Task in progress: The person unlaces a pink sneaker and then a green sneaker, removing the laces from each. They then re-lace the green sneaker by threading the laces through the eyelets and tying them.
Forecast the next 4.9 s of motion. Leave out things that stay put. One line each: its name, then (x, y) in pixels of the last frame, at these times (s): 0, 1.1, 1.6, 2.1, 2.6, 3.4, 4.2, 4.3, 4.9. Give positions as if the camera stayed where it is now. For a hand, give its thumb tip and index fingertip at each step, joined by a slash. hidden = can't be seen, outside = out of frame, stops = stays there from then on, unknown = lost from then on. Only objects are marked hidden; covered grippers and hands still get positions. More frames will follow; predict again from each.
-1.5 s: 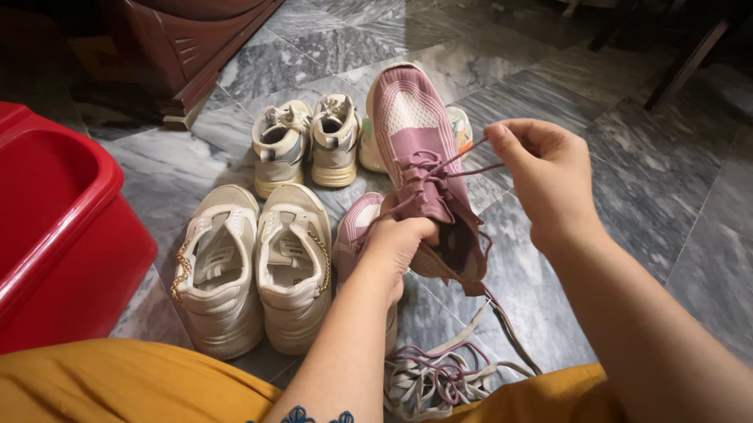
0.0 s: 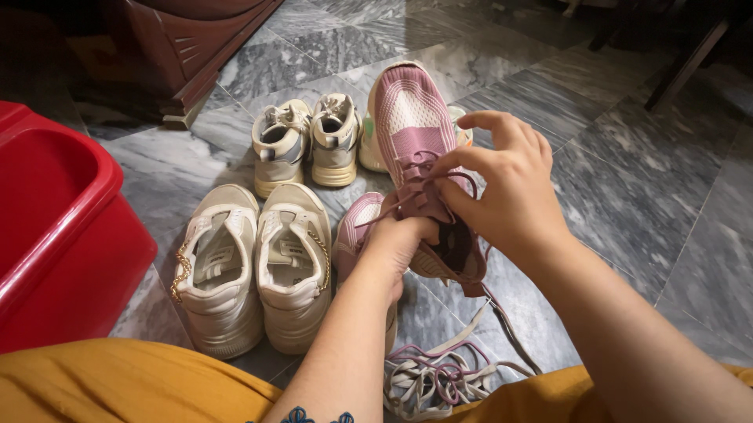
pink shoelace: (431, 183) (442, 182) (453, 206) (432, 179) (435, 179) (417, 174) (426, 178) stops
right hand: (447, 191)/(439, 175) (464, 169)/(468, 160) (477, 163)/(475, 163) (447, 181)/(447, 166) (451, 192)/(433, 165) (423, 186)/(422, 165) (450, 201)/(436, 171) (447, 194)/(442, 167) (457, 204)/(439, 178)

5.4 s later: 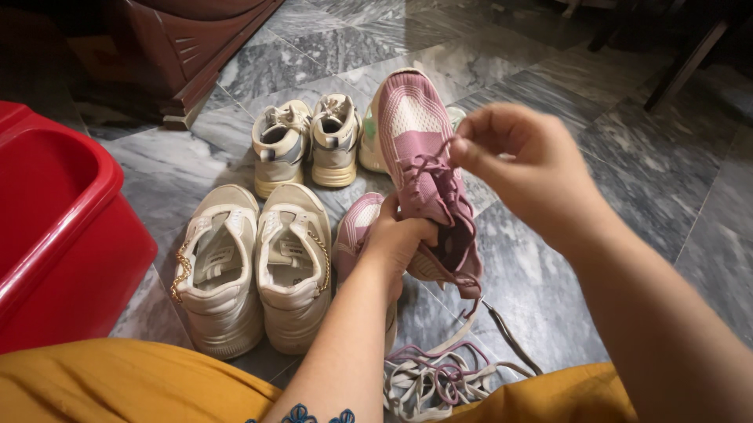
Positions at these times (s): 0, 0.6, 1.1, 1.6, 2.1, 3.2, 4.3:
pink shoelace: (435, 170) (419, 183) (414, 173) (411, 193) (420, 180) (423, 182) (434, 180)
left hand: (430, 236)/(418, 195) (431, 226)/(423, 195) (428, 228)/(421, 188) (431, 229)/(429, 192) (431, 218)/(426, 190) (433, 231)/(418, 187) (439, 233)/(425, 194)
right hand: (455, 150)/(456, 144) (447, 202)/(435, 179) (440, 159)/(461, 134) (447, 201)/(429, 176) (459, 153)/(452, 132) (431, 191)/(439, 186) (461, 158)/(462, 150)

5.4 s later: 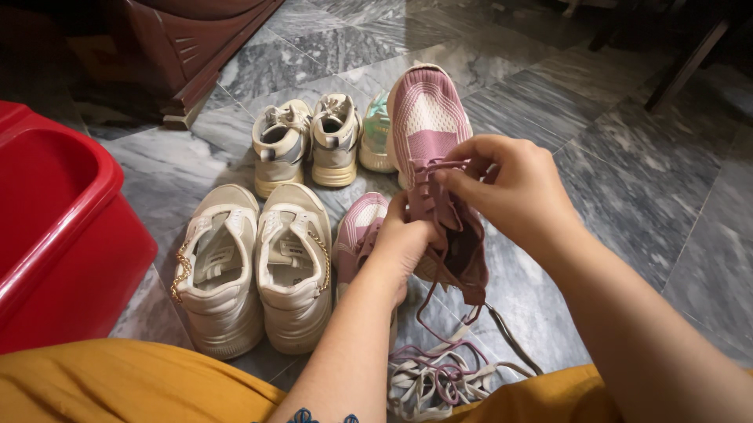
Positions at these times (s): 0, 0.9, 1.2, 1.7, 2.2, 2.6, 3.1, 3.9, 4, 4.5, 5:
pink shoelace: (435, 182) (446, 169) (440, 173) (439, 172) (456, 177) (440, 185) (455, 166) (475, 171) (475, 172) (432, 167) (431, 165)
right hand: (448, 180)/(458, 164) (487, 131)/(474, 149) (450, 168)/(432, 140) (460, 162)/(457, 149) (500, 123)/(496, 120) (451, 183)/(444, 165) (497, 147)/(495, 143) (610, 92)/(599, 91) (610, 81)/(567, 111) (452, 178)/(451, 161) (443, 160)/(443, 148)

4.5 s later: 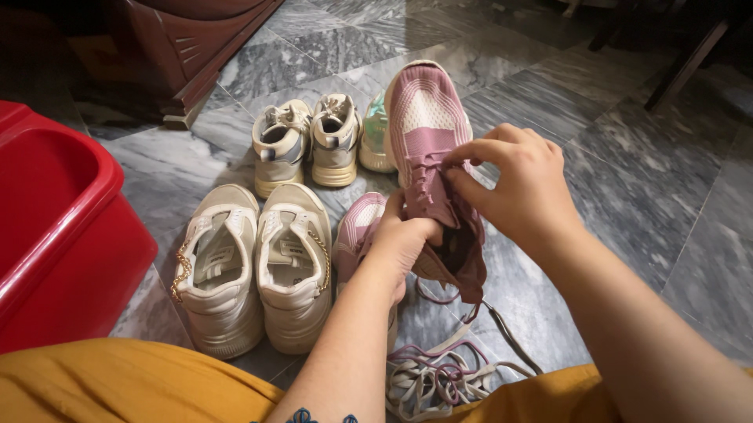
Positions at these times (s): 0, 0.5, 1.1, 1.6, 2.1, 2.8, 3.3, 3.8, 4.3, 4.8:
pink shoelace: (433, 167) (433, 165) (443, 174) (431, 167) (433, 179) (420, 185) (415, 184) (382, 178) (423, 168) (423, 174)
left hand: (440, 231)/(426, 194) (441, 238)/(429, 196) (441, 234)/(423, 189) (438, 228)/(427, 191) (438, 235)/(425, 193) (436, 228)/(439, 198) (432, 228)/(423, 187) (431, 216)/(435, 186) (433, 236)/(429, 197) (439, 238)/(439, 193)
right hand: (453, 178)/(453, 160) (444, 159)/(445, 147) (470, 184)/(459, 160) (443, 167)/(445, 148) (463, 164)/(457, 146) (454, 181)/(450, 150) (440, 172)/(442, 156) (332, 260)/(329, 244) (446, 170)/(423, 142) (442, 175)/(444, 160)

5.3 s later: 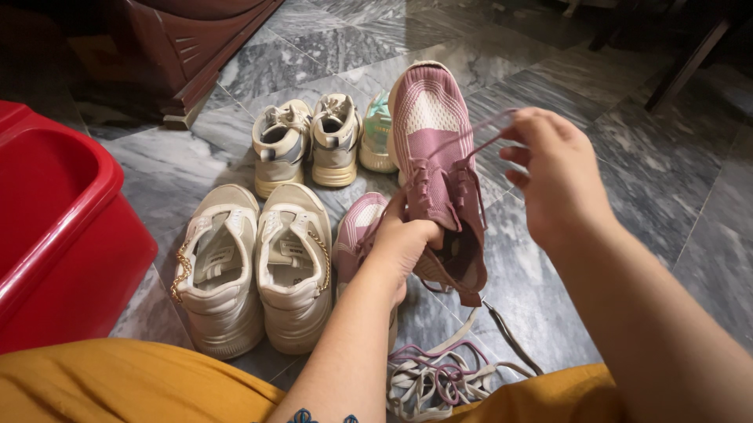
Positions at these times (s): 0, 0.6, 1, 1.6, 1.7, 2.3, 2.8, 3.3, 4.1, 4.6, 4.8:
pink shoelace: (461, 150) (456, 148) (428, 172) (449, 152) (445, 153) (449, 155) (425, 170) (437, 162) (443, 159) (439, 161) (445, 158)
right hand: (525, 118)/(517, 121) (475, 145)/(476, 120) (445, 174)/(446, 159) (487, 146)/(499, 131) (466, 158)/(466, 136) (472, 152)/(475, 140) (441, 171)/(435, 155) (443, 171)/(444, 147) (455, 162)/(452, 145) (447, 172)/(446, 149) (455, 163)/(455, 147)

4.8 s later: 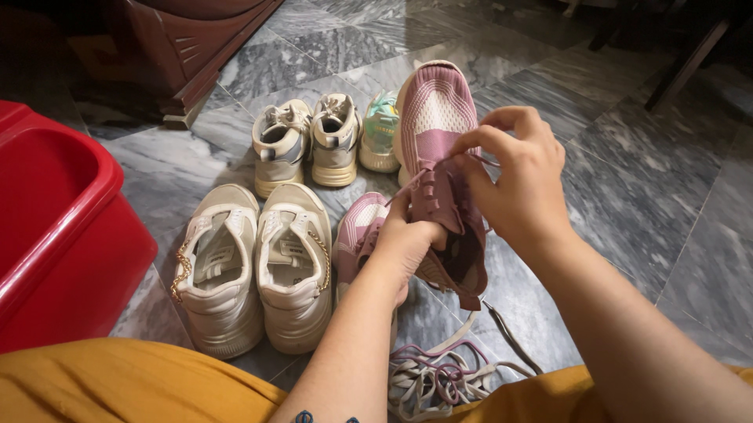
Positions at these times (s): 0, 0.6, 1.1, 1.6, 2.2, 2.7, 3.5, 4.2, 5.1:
pink knit sneaker: (442, 177) (441, 178) (441, 178) (442, 178) (430, 173) (433, 172) (432, 173) (416, 165) (426, 164)
pink shoelace: (447, 159) (447, 160) (445, 162) (454, 158) (481, 147) (485, 230) (495, 212) (441, 219) (435, 230)
left hand: (441, 235)/(428, 181) (441, 240)/(428, 185) (443, 237)/(430, 195) (441, 238)/(429, 193) (435, 231)/(425, 193) (436, 229)/(426, 191) (435, 234)/(423, 195) (427, 225)/(413, 183) (433, 227)/(417, 183)
right hand: (456, 163)/(457, 147) (452, 169)/(449, 150) (452, 163)/(454, 149) (460, 161)/(462, 149) (523, 94)/(493, 92) (486, 152)/(483, 136) (545, 112)/(535, 119) (464, 289)/(446, 282) (426, 190)/(455, 201)

